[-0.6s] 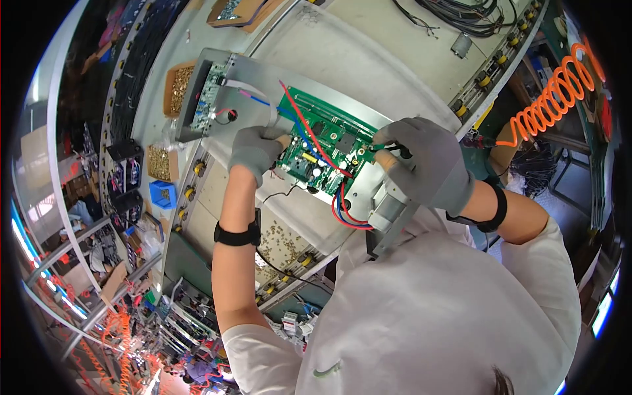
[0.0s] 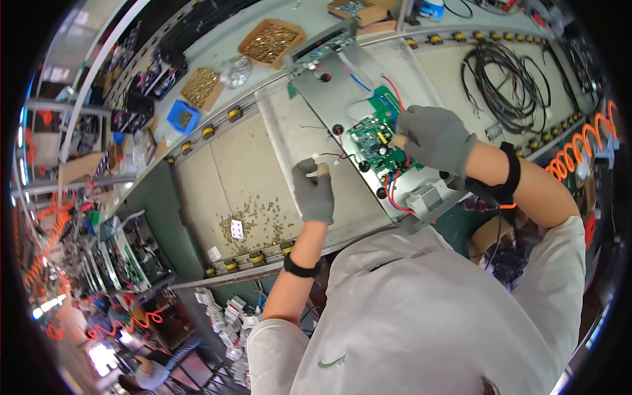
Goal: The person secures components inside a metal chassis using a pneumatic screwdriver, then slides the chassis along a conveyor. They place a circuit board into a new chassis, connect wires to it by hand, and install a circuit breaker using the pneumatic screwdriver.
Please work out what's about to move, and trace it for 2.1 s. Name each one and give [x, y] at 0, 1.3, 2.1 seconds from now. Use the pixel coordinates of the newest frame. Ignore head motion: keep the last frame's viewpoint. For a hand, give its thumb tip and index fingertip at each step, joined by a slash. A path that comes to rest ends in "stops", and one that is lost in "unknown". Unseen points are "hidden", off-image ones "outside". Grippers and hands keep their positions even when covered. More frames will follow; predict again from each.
thin red and black wire with white connector: [331, 155] [345, 121] [348, 126]
left hand: [321, 165]/[311, 158] [361, 153]/[349, 138] [347, 143]/[344, 136]
right hand: [400, 141]/[406, 136] [339, 122]/[345, 125] [364, 130]/[366, 123]

